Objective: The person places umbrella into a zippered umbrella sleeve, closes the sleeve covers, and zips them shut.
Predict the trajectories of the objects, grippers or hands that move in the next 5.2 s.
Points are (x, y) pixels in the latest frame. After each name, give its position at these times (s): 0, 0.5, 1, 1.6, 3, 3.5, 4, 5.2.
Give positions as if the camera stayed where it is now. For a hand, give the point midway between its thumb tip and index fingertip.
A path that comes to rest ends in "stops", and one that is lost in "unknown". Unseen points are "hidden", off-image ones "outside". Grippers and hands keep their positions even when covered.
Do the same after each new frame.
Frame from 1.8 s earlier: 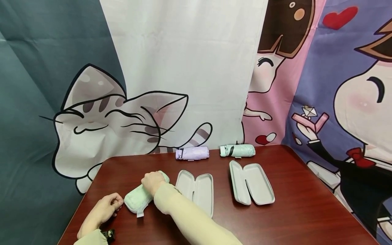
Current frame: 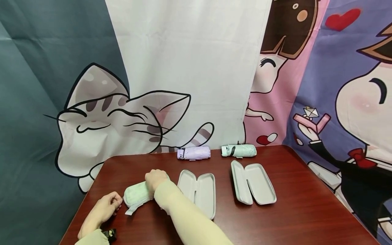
left hand: (119, 204) (118, 204) (115, 206) (118, 205) (123, 201) (124, 200) (124, 199) (135, 190)
right hand: (151, 193) (145, 195) (143, 196) (143, 197) (145, 197) (144, 195) (143, 194) (141, 195)

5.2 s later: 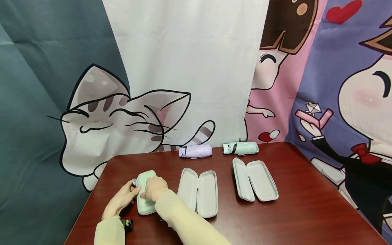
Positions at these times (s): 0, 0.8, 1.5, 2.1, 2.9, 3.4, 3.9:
left hand: (137, 188) (138, 185) (128, 174) (154, 170) (179, 179) (181, 184) (181, 187)
right hand: (143, 193) (143, 197) (153, 184) (179, 159) (189, 148) (191, 149) (189, 154)

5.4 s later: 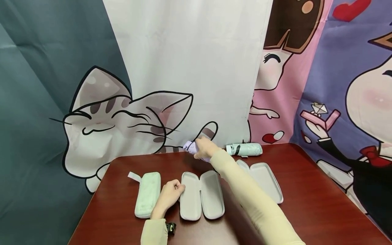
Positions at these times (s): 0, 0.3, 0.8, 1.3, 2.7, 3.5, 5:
folded purple umbrella: (199, 152) (202, 155) (205, 169) (211, 182) (211, 194) stops
right hand: (195, 151) (198, 154) (201, 165) (207, 176) (206, 186) (206, 186) (220, 184)

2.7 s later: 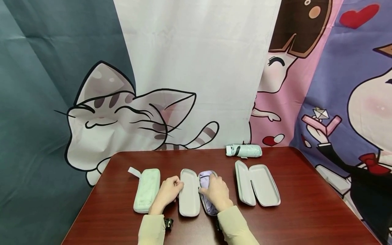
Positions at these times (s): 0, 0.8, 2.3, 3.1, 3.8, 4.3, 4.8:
purple zippered umbrella case with grey lining: (200, 193) (200, 193) (200, 191) (206, 191) (211, 191) stops
left hand: (180, 187) (181, 186) (184, 182) (201, 174) (214, 183) (215, 184) (216, 187)
right hand: (205, 185) (206, 185) (219, 183) (219, 184) (220, 183) (220, 182) (218, 180)

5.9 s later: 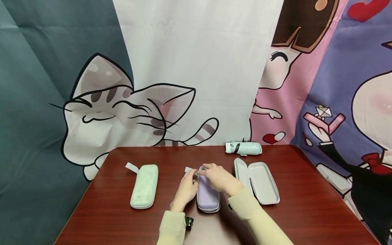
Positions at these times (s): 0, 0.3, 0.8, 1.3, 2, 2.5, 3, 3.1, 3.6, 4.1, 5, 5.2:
purple zippered umbrella case with grey lining: (208, 190) (209, 190) (209, 190) (209, 190) (207, 190) (204, 188) (202, 187) (202, 187) (201, 186) (199, 184) stops
left hand: (196, 176) (194, 180) (196, 184) (195, 185) (195, 188) (191, 190) (186, 193) (186, 193) (183, 193) (178, 191) (175, 188) (174, 188)
right hand: (203, 178) (206, 181) (208, 184) (208, 186) (208, 187) (209, 188) (208, 189) (208, 189) (207, 188) (203, 187) (200, 186) (199, 186)

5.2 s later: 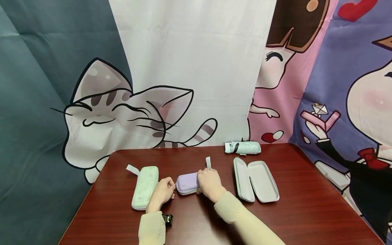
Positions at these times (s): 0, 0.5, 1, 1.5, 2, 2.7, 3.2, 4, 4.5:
left hand: (175, 188) (173, 189) (175, 188) (175, 187) (176, 187) (180, 187) (182, 188) (185, 194) (184, 196)

